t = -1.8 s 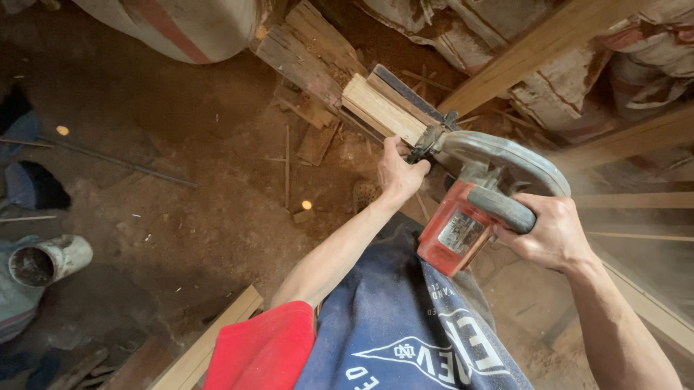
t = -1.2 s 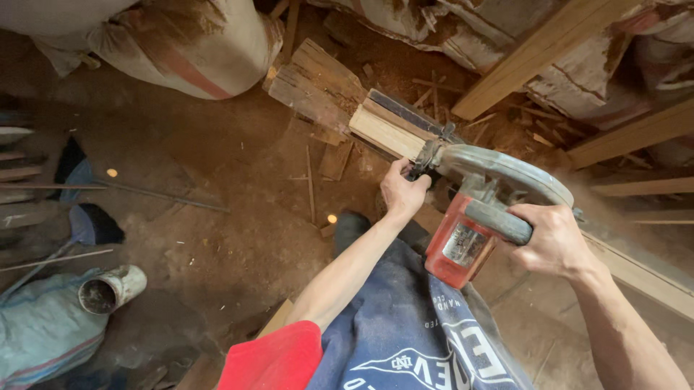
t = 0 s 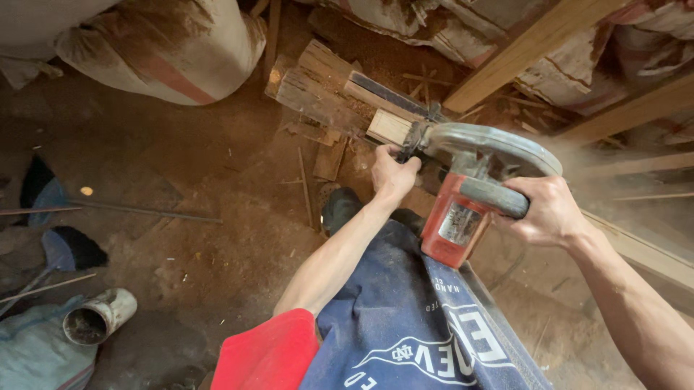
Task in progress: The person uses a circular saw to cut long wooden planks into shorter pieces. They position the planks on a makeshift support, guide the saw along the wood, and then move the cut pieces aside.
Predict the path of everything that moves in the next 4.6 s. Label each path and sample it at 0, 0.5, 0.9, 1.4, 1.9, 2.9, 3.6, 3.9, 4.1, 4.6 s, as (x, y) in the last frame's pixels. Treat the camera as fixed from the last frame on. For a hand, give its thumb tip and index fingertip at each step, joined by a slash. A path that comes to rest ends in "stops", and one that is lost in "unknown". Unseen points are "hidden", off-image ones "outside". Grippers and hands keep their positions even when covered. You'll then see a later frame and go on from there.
left hand: (415, 161)/(394, 149) (414, 157)/(374, 130) (415, 151)/(385, 129) (410, 150)/(380, 133) (409, 147)/(383, 131) (386, 146)/(369, 129) (367, 133)/(343, 106) (407, 143)/(395, 109) (457, 166)/(454, 138) (530, 238)/(524, 228)
right hand: (498, 214)/(499, 198) (493, 209)/(497, 194) (494, 201)/(499, 186) (492, 199)/(498, 186) (491, 197)/(496, 182) (471, 207)/(475, 192) (483, 220)/(478, 192) (472, 262)/(482, 232) (496, 287)/(512, 264) (538, 353)/(544, 356)

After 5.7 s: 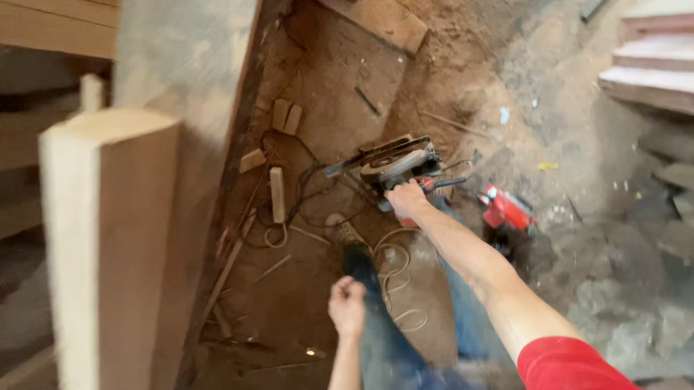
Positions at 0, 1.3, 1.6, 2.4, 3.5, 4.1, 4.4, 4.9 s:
left hand: (357, 281)/(352, 276) outside outside outside outside outside outside outside
right hand: (398, 204)/(394, 198) (222, 380)/(291, 317) (240, 333)/(235, 294) outside outside outside outside outside

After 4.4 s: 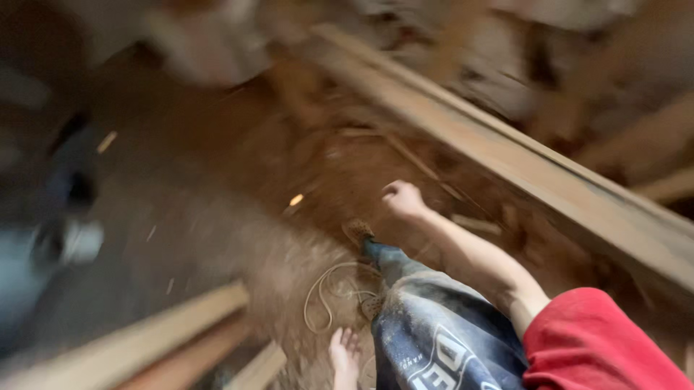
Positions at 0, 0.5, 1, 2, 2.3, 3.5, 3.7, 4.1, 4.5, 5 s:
left hand: (337, 324)/(343, 319) (407, 246)/(405, 246) (586, 139)/(574, 128) (544, 142)/(534, 137) (629, 116)/(619, 99) (683, 16)/(636, 16) (619, 3)/(571, 29) (533, 114)/(487, 131) (567, 169)/(561, 141) (546, 197)/(560, 173)
right hand: (389, 198)/(387, 192) (532, 172)/(553, 154) (589, 169)/(602, 152) outside unknown

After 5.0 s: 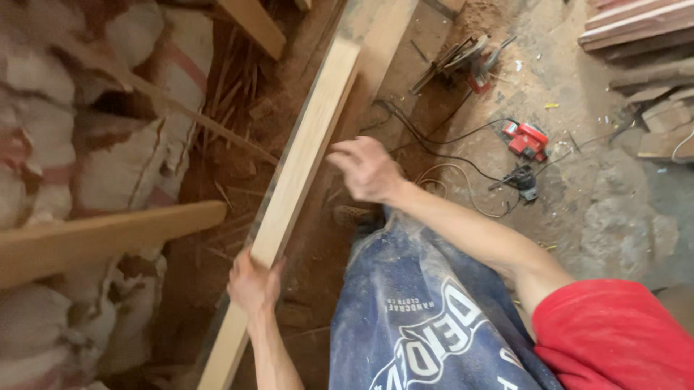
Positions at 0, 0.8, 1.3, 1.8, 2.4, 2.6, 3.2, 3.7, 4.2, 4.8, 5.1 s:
left hand: (283, 259)/(251, 244) (420, 155)/(408, 151) (503, 97)/(493, 99) (473, 197)/(464, 195) (374, 220)/(367, 218) (346, 226)/(338, 225) (325, 183)/(306, 195) (326, 175)/(295, 209) (325, 176)/(301, 197) (325, 178)/(309, 192) (324, 183)/(295, 210)
right hand: (350, 169)/(333, 157) (447, 100)/(445, 93) (507, 39)/(507, 38) (493, 112)/(494, 107) (508, 156)/(509, 134) (464, 151)/(465, 129) (383, 151)/(363, 148) (386, 152)/(365, 142) (387, 146)/(364, 140) (386, 139)/(365, 143) (382, 146)/(366, 145)

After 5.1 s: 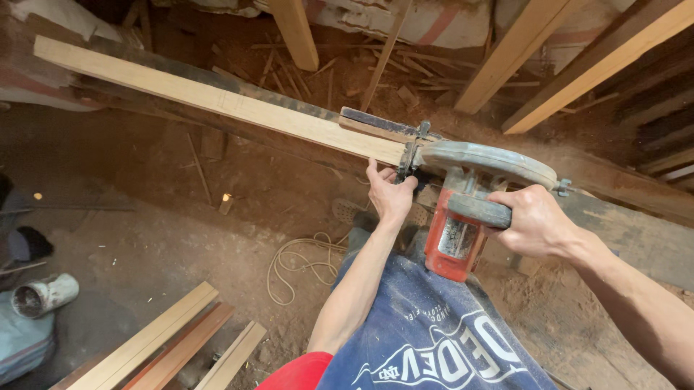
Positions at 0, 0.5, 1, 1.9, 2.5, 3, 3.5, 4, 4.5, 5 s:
left hand: (412, 179)/(370, 158) (408, 179)/(380, 164) (409, 179)/(369, 157) (399, 178)/(359, 154) (395, 178)/(368, 162) (393, 182)/(363, 159) (395, 183)/(354, 161) (395, 179)/(366, 161) (397, 182)/(354, 160) (396, 179)/(370, 165)
right hand: (492, 227)/(484, 210) (480, 230)/(480, 211) (481, 229)/(477, 211) (473, 225)/(466, 210) (484, 236)/(466, 212) (488, 238)/(478, 219) (488, 237)/(473, 218) (484, 232)/(475, 217) (474, 234)/(473, 219) (475, 233)/(473, 216)

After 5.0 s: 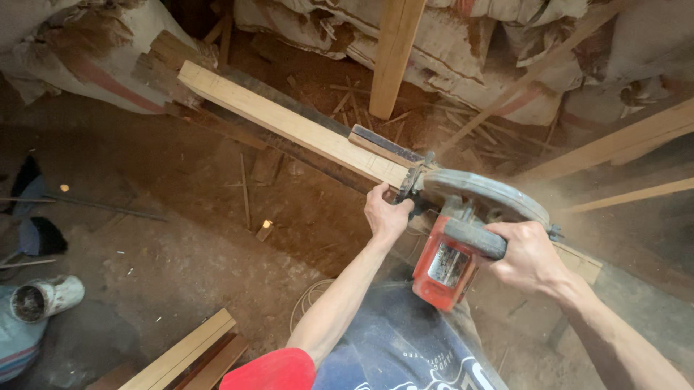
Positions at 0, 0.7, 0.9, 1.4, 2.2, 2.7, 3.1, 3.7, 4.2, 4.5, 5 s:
left hand: (408, 201)/(385, 184) (411, 200)/(386, 178) (411, 200)/(390, 182) (415, 199)/(387, 175) (402, 198)/(378, 176) (400, 202)/(363, 178) (397, 202)/(366, 173) (405, 205)/(369, 181) (404, 206)/(374, 187) (402, 205)/(374, 186) (402, 205)/(383, 187)

